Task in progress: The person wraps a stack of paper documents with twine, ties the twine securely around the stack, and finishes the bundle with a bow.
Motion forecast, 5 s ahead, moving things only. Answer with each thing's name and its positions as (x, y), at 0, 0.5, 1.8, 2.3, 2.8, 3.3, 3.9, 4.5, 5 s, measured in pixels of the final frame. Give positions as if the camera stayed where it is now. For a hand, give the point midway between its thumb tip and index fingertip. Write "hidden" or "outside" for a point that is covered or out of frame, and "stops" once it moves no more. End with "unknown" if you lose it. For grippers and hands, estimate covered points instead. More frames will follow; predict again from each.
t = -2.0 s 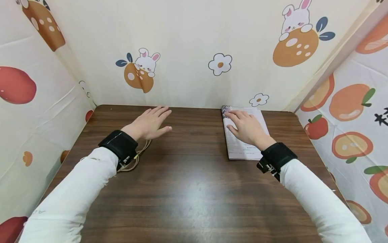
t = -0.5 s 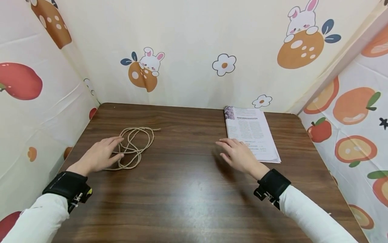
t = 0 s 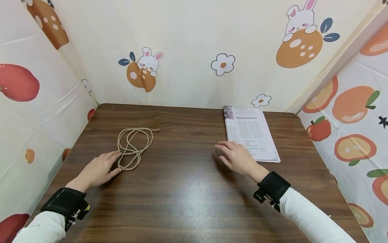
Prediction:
beige twine: (134, 148) (145, 148) (184, 158) (190, 159) (192, 161) (193, 162) (192, 163) (195, 165) (196, 171)
left hand: (119, 162) (134, 164) (181, 171) (186, 172) (184, 169) (177, 163) (164, 162) (153, 168) (153, 172)
right hand: (218, 152) (216, 156) (201, 171) (202, 172) (206, 171) (217, 169) (230, 172) (244, 174) (243, 177)

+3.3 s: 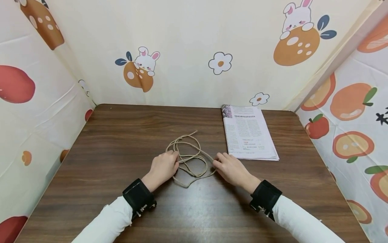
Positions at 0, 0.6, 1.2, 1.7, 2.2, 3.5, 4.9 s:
beige twine: (190, 162) (190, 163) (193, 166) (195, 171) (196, 175) (198, 173) (200, 193)
left hand: (175, 163) (162, 162) (151, 168) (152, 172) (161, 166) (176, 156) (126, 165)
right hand: (215, 169) (228, 171) (243, 173) (241, 175) (229, 166) (222, 151) (269, 162)

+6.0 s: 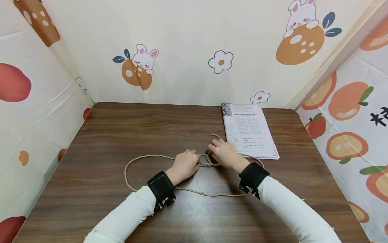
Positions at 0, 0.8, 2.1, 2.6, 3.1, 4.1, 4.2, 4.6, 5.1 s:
left hand: (197, 167) (178, 161) (181, 153) (187, 155) (179, 157) (120, 161) (115, 163) (104, 172) (132, 178)
right hand: (211, 153) (235, 148) (238, 162) (238, 165) (250, 161) (297, 156) (302, 156) (309, 160) (276, 171)

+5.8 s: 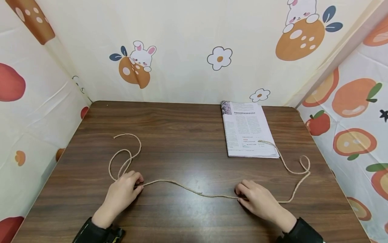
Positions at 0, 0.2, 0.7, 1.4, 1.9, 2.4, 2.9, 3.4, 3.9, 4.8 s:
beige twine: (200, 194) (202, 189) (202, 177) (203, 169) (203, 168) (201, 164) (201, 158) (201, 151) stops
left hand: (141, 188) (140, 188) (143, 182) (133, 177) (123, 174) (120, 171) (121, 165) (124, 165) stops
right hand: (240, 199) (242, 194) (255, 178) (269, 170) (269, 168) (265, 164) (264, 159) (274, 149) (278, 149) (301, 145)

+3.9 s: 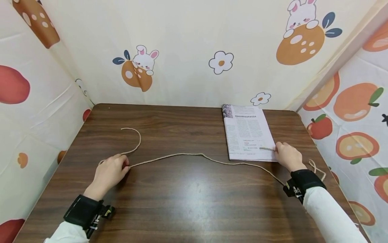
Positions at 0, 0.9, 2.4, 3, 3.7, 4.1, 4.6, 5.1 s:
beige twine: (202, 155) (202, 154) (202, 166) (202, 162) (203, 158) stops
left hand: (126, 168) (127, 170) (136, 169) (136, 166) (152, 163) (182, 155) (211, 145) (223, 138)
right hand: (278, 152) (301, 149) (265, 166) (265, 162) (263, 159) (268, 147) (271, 142) (275, 142)

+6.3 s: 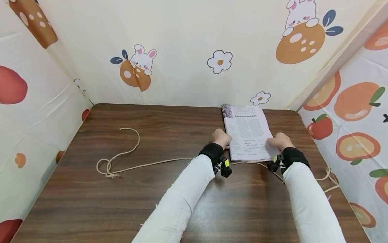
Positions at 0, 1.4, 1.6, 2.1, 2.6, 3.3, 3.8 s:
stack of printed paper documents: (250, 132) (251, 131) (249, 131) (236, 131) (216, 142) (203, 161) (202, 164)
left hand: (228, 139) (231, 135) (229, 134) (212, 135) (190, 148) (176, 170) (174, 174)
right hand: (273, 142) (271, 137) (270, 136) (258, 137) (241, 148) (228, 168) (227, 172)

